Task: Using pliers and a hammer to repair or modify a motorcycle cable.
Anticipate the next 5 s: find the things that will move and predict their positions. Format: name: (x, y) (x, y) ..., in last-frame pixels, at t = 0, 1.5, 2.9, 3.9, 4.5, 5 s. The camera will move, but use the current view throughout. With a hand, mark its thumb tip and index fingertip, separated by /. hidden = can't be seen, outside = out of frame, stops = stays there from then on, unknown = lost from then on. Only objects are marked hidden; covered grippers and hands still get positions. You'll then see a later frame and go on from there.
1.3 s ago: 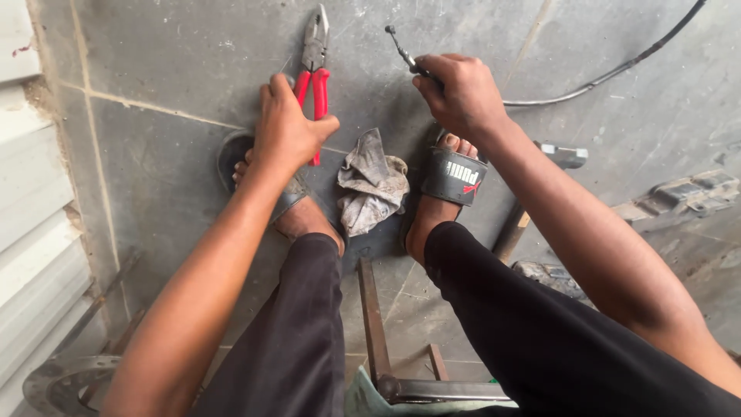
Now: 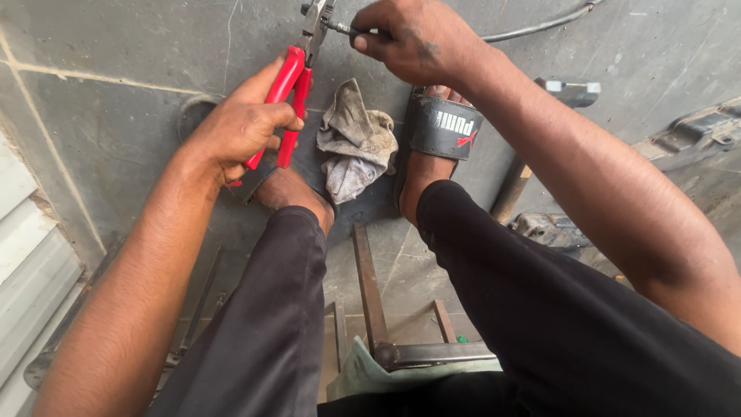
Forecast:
red-handled pliers: (301, 60) (367, 24) (354, 79) (337, 75) (343, 93) (359, 66)
black cable housing: (544, 25) outside (482, 1) outside outside outside
left hand: (295, 123)/(289, 52) (396, 42)/(409, 24) (304, 29)/(298, 21) (366, 106)/(406, 94) (405, 104)/(416, 134) (303, 65)/(293, 48)
right hand: (357, 41)/(365, 34) (402, 64)/(358, 110) (381, 147)/(358, 113) (401, 111)/(347, 159) (368, 170)/(372, 171) (367, 145)/(357, 129)

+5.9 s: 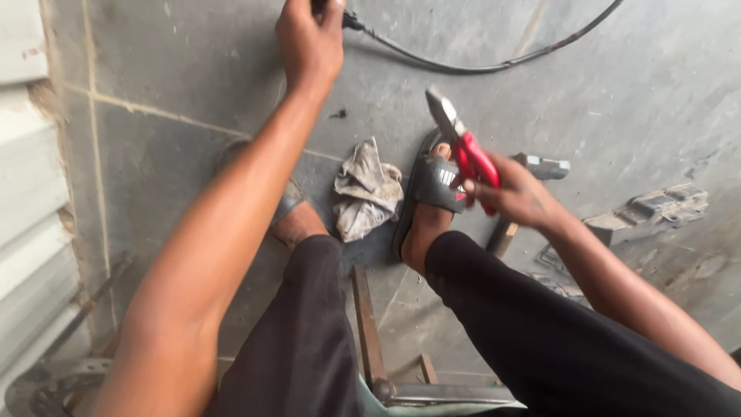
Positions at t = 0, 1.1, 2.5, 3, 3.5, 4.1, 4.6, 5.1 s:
red-handled pliers: (460, 139) (513, 250) hidden (475, 251) (491, 253) (474, 259) (640, 167) (521, 176)
black cable housing: (486, 70) (432, 98) (226, 82) (204, 126) (189, 145) (189, 123) (200, 118) (142, 147)
left hand: outside (365, 211)/(397, 192) (222, 205)/(229, 190) (336, 251)/(341, 226) (339, 255)/(340, 236) (345, 267)/(348, 247) (306, 266)/(295, 263) (312, 199)/(297, 191)
right hand: (465, 183)/(460, 156) (563, 304)/(521, 241) (574, 238)/(555, 203) (520, 296)/(479, 241) (542, 300)/(485, 242) (533, 303)/(479, 242) (559, 213)/(530, 172) (545, 200)/(534, 161)

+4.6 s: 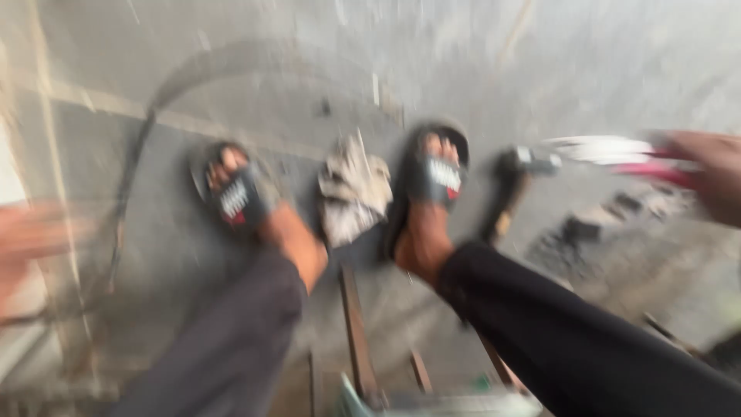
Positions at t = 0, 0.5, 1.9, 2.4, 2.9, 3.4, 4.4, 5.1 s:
red-handled pliers: (643, 159) (516, 163) (463, 233) (457, 226) (549, 217) (491, 155) hidden (399, 195)
black cable housing: (162, 98) (110, 132) (83, 164) (87, 165) (3, 177) (46, 140) (79, 275) (80, 231)
thin steel inner wire: hidden hidden hidden hidden (395, 237) (359, 183) hidden outside
left hand: (289, 262)/(278, 257) (296, 187)/(280, 178) (296, 239)/(273, 214) (300, 241)/(282, 216) (225, 263)/(210, 251) (333, 200)/(321, 173) (73, 123)/(40, 120) (365, 51)/(384, 61)
right hand: (555, 204)/(528, 161) (540, 189)/(531, 148) (512, 243)/(455, 203) (498, 243)/(450, 193) (557, 211)/(553, 173) (513, 167)/(503, 134) (507, 166)/(504, 123) (444, 230)/(419, 192)

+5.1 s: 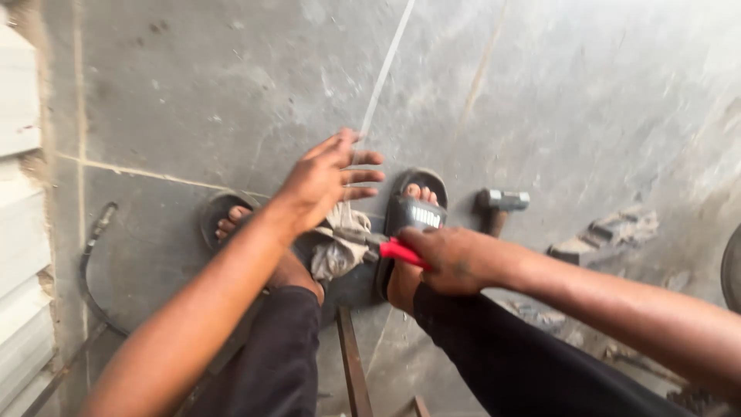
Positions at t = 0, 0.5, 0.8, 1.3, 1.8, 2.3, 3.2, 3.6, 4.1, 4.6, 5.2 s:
red-handled pliers: (384, 246) (497, 200) (488, 174) (514, 178) (488, 112) (486, 121) (462, 140) (459, 133) (493, 147) (506, 156) (422, 211)
thin steel inner wire: (382, 75) (293, 222) (305, 205) (301, 204) (331, 216) (287, 258) (314, 277) (233, 290) (369, 239) (380, 215) (252, 275)
left hand: (344, 133)/(362, 138) (147, 228)/(151, 218) (185, 176)/(191, 162) (364, 192)/(363, 190) (329, 223)/(333, 211) (232, 279)/(238, 256) (259, 242)/(255, 226) (389, 237)/(402, 236) (355, 242)/(366, 238) (355, 222)/(369, 206) (337, 170)/(345, 161)
right hand: (427, 273)/(402, 242) (514, 229)/(494, 188) (500, 211)/(492, 171) (523, 212)/(518, 181) (458, 130)/(467, 126) (453, 150)/(460, 133) (436, 171)/(436, 154) (425, 174)/(430, 152) (455, 195)/(459, 169) (460, 202)/(467, 174) (429, 254)/(412, 219)

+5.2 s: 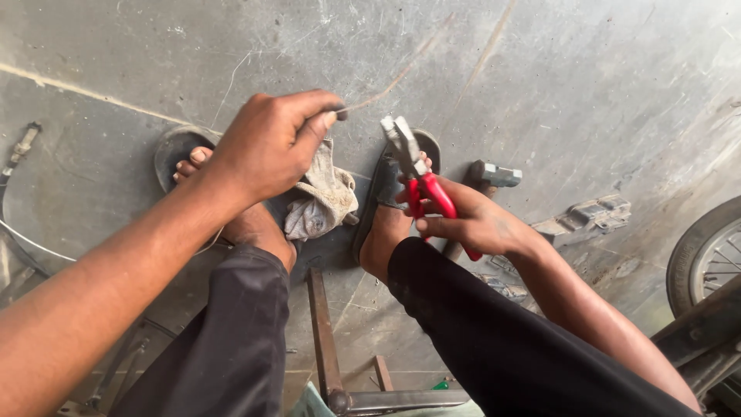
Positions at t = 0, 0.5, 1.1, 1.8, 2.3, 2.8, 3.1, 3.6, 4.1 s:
red-handled pliers: (419, 178) (411, 149) (410, 150) (447, 99) (456, 102) (437, 96) (434, 98) (428, 100) (425, 106)
thin steel inner wire: (220, 232) (368, 124) (374, 117) (335, 68) (323, 89) (306, 91) (294, 98) (285, 92) (280, 95)
wooden-handled hammer: (484, 191) (484, 191) (484, 191) (484, 191) (484, 191) (478, 202) (501, 189) (485, 101) (487, 135)
left hand: (333, 118)/(343, 108) (356, 128)/(361, 122) (358, 121)/(365, 116) (365, 198)/(353, 161) (417, 147)/(414, 107) (392, 120)/(387, 112) (388, 120)/(386, 109) (378, 105)/(377, 107) (378, 99)/(376, 100)
right hand: (421, 225)/(406, 185) (409, 197)/(391, 167) (403, 202)/(392, 168) (423, 114)/(410, 116) (433, 90)/(410, 98) (458, 214)/(484, 209) (481, 207)/(495, 204) (462, 134)/(488, 125) (472, 161)/(496, 145)

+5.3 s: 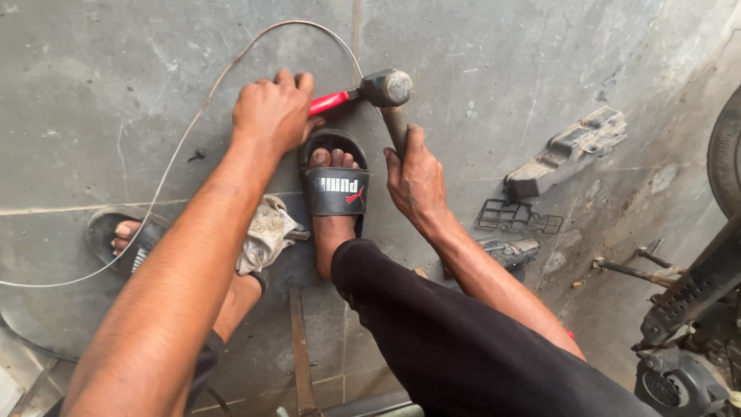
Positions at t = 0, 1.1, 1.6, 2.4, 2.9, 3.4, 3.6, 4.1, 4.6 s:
red-handled pliers: (337, 100) (343, 100) (343, 100) (344, 99) (299, 92) (280, 155) (287, 103) (300, 145) (294, 152)
thin steel inner wire: (188, 133) (175, 154) (174, 153) (169, 153) (143, 195) (104, 258) (81, 294) (9, 357) (141, 313)
wooden-handled hammer: (393, 116) (408, 124) (414, 122) (403, 103) (468, 150) (450, 120) stops
left hand: (319, 119)/(295, 92) (340, 113)/(316, 102) (339, 112)/(315, 104) (341, 113)/(319, 102) (295, 109)/(289, 86) (287, 125)/(272, 102) (317, 143)/(296, 121) (251, 125)/(242, 118) (233, 132)/(235, 130)
right hand: (390, 150)/(410, 125) (399, 149)/(421, 125) (404, 148)/(426, 126) (400, 130)/(421, 121) (455, 127)/(470, 128) (330, 211)/(337, 148) (291, 171)/(284, 109) (296, 208)/(284, 179) (297, 216)/(289, 183)

